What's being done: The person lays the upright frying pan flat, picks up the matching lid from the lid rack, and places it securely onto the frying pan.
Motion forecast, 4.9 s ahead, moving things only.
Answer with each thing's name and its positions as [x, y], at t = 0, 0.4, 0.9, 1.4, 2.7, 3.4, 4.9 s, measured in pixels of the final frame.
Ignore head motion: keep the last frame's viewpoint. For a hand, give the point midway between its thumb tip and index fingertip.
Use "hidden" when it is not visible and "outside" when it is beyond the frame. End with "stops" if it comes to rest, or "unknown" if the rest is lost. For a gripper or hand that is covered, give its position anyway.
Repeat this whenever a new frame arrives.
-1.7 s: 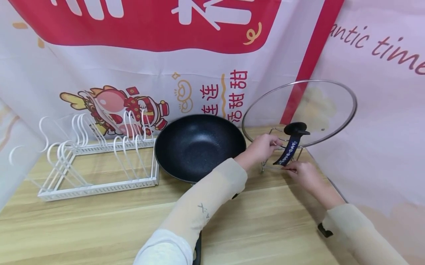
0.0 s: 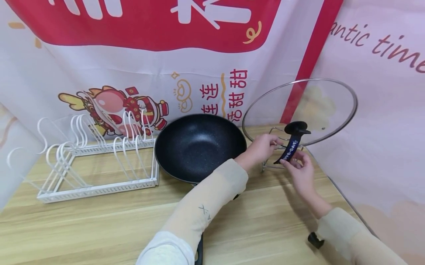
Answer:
glass pan lid with black handle: [300, 113] [300, 113] [301, 114] [301, 113] [301, 113] [301, 113] [303, 104]
right hand: [282, 156] [283, 155] [281, 156] [281, 154] [286, 150] [286, 150] [291, 145]

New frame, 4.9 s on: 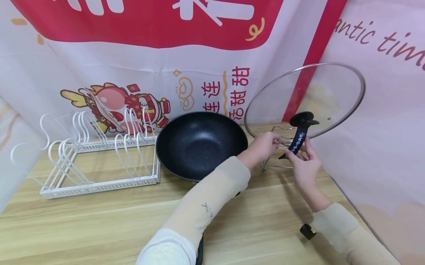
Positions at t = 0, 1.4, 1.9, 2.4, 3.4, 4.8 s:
glass pan lid with black handle: [305, 102] [312, 96] [316, 93] [314, 92] [318, 86] [314, 78]
left hand: [278, 144] [278, 143] [278, 141] [275, 144] [275, 141] [257, 136]
right hand: [293, 144] [298, 139] [301, 138] [301, 137] [304, 133] [301, 127]

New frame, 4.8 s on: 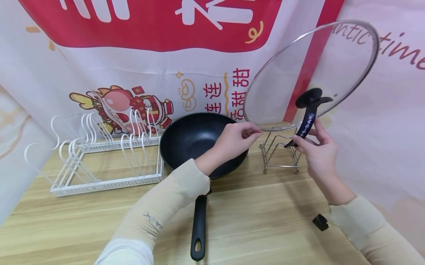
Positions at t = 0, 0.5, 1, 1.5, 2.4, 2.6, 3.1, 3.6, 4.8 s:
glass pan lid with black handle: [311, 77] [305, 76] [291, 74] [279, 74] [259, 79] [255, 81] [247, 81] [238, 84] [225, 95]
left hand: [257, 134] [235, 114] [226, 105] [218, 106] [205, 109] [201, 111] [195, 112] [189, 116] [178, 124]
right hand: [300, 125] [298, 125] [288, 123] [279, 122] [268, 122] [265, 122] [262, 120] [255, 118] [244, 118]

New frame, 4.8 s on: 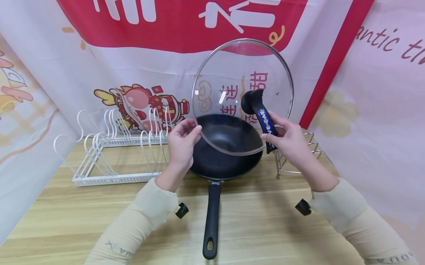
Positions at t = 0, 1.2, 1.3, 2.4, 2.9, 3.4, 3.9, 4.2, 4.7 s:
glass pan lid with black handle: [243, 97] [235, 103] [234, 104] [230, 110] [230, 114] [229, 115] [226, 116] [225, 117] [222, 119]
left hand: [195, 123] [190, 131] [189, 132] [187, 136] [187, 138] [186, 139] stops
right hand: [261, 121] [253, 121] [252, 121] [248, 122] [248, 122] [245, 121] [243, 119] [242, 118] [239, 117]

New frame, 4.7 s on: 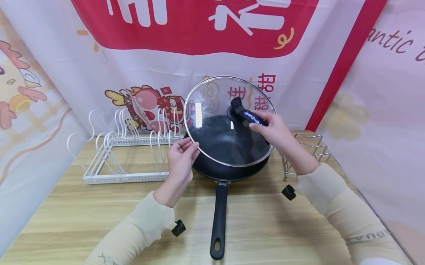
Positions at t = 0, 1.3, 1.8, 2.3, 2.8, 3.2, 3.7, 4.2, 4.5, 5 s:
glass pan lid with black handle: [230, 121] [227, 123] [225, 124] [225, 126] [226, 129] [226, 131] [226, 132] [226, 134] [226, 136] [225, 137]
left hand: [192, 141] [193, 146] [190, 147] [190, 148] [190, 150] [190, 152] [190, 154] [190, 155] stops
right hand: [248, 118] [241, 114] [237, 114] [237, 114] [237, 115] [236, 117] [235, 118] [234, 120] stops

